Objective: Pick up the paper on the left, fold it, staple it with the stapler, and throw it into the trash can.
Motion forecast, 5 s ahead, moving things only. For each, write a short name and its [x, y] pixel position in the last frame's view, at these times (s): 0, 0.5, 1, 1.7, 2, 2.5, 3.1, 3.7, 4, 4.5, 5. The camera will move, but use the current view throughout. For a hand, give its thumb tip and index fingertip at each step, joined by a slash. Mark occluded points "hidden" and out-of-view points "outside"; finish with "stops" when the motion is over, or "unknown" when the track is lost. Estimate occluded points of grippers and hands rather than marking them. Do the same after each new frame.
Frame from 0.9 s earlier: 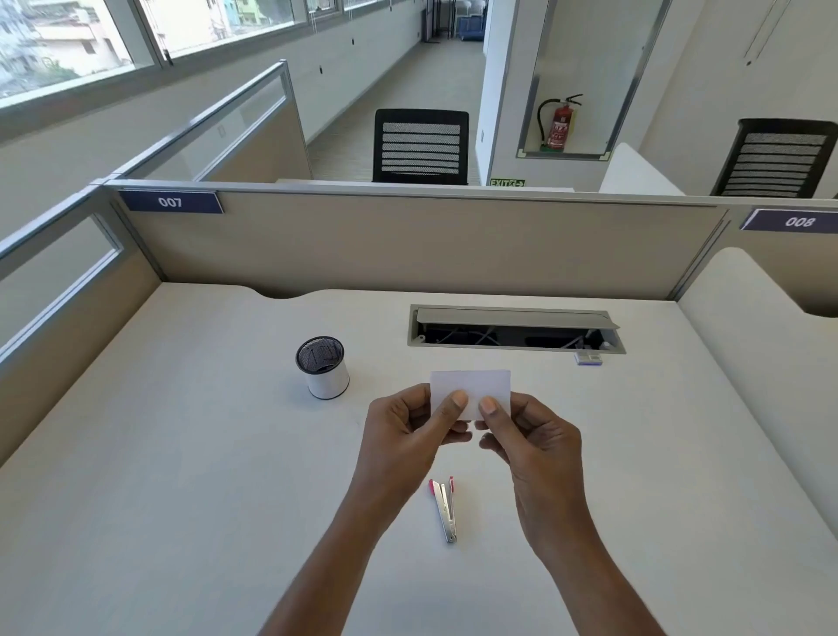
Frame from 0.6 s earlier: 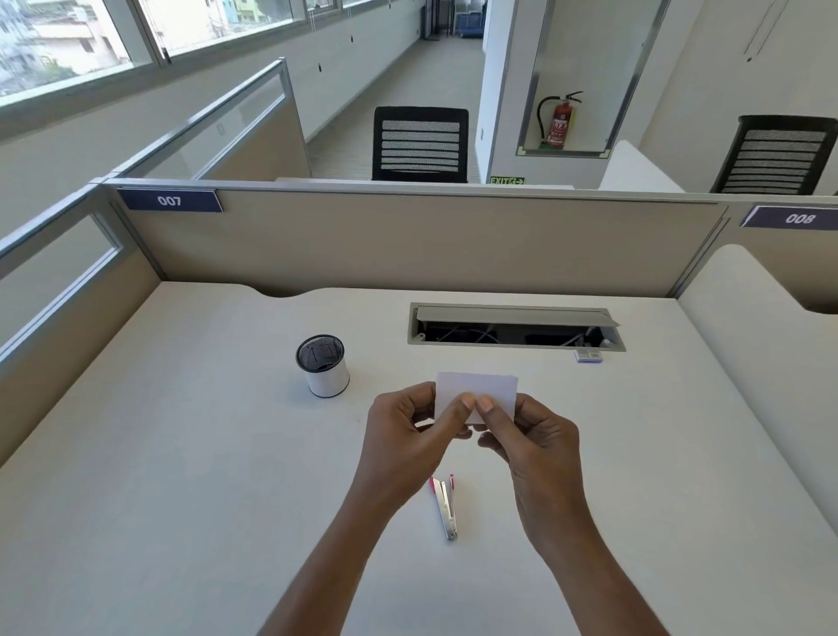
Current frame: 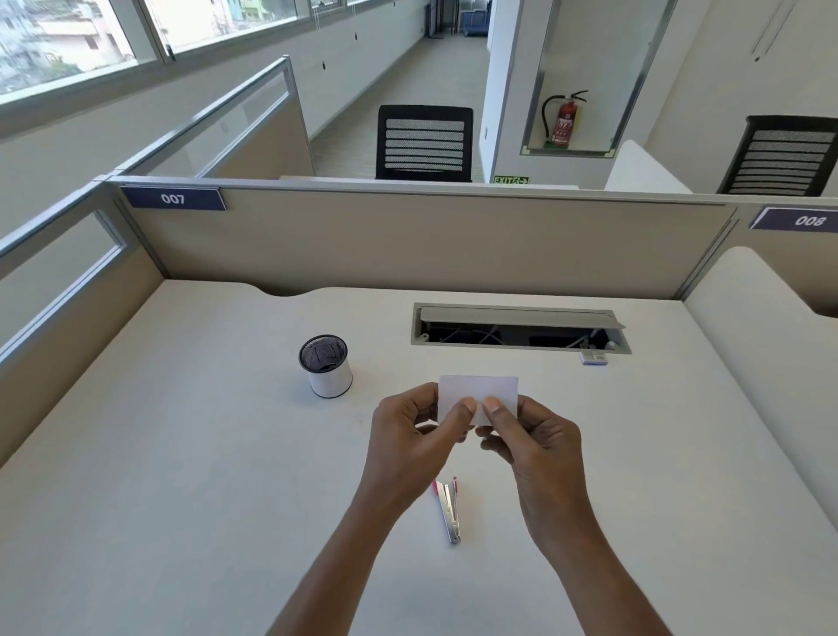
folded white paper: [478, 399] [463, 380] [402, 346] [324, 341] hidden hidden hidden hidden hidden hidden hidden
pink and silver stapler: [449, 510] [449, 510] [449, 510] [449, 510] [449, 510] [449, 510] [449, 510] [449, 510] [447, 508] [444, 468] [441, 458]
grey and silver stapler: hidden hidden hidden hidden hidden hidden [563, 524] [563, 524] [565, 522] [545, 467] [544, 461]
left hand: [462, 400]/[471, 393] [401, 378]/[424, 395] [365, 422]/[356, 412] [372, 429]/[360, 412] [371, 429]/[360, 412] [370, 426]/[358, 407] [397, 398]/[376, 386] [468, 500]/[425, 483] [463, 508]/[445, 503] [455, 468]/[441, 467] [449, 459]/[437, 468]
right hand: [490, 403]/[475, 403] [469, 387]/[461, 384] [410, 349]/[404, 356] [330, 336]/[330, 340] [326, 350]/[332, 361] [348, 341]/[348, 340] [496, 374]/[499, 374] [547, 510]/[576, 510] [553, 523]/[569, 524] [536, 464]/[550, 470] [534, 465]/[548, 477]

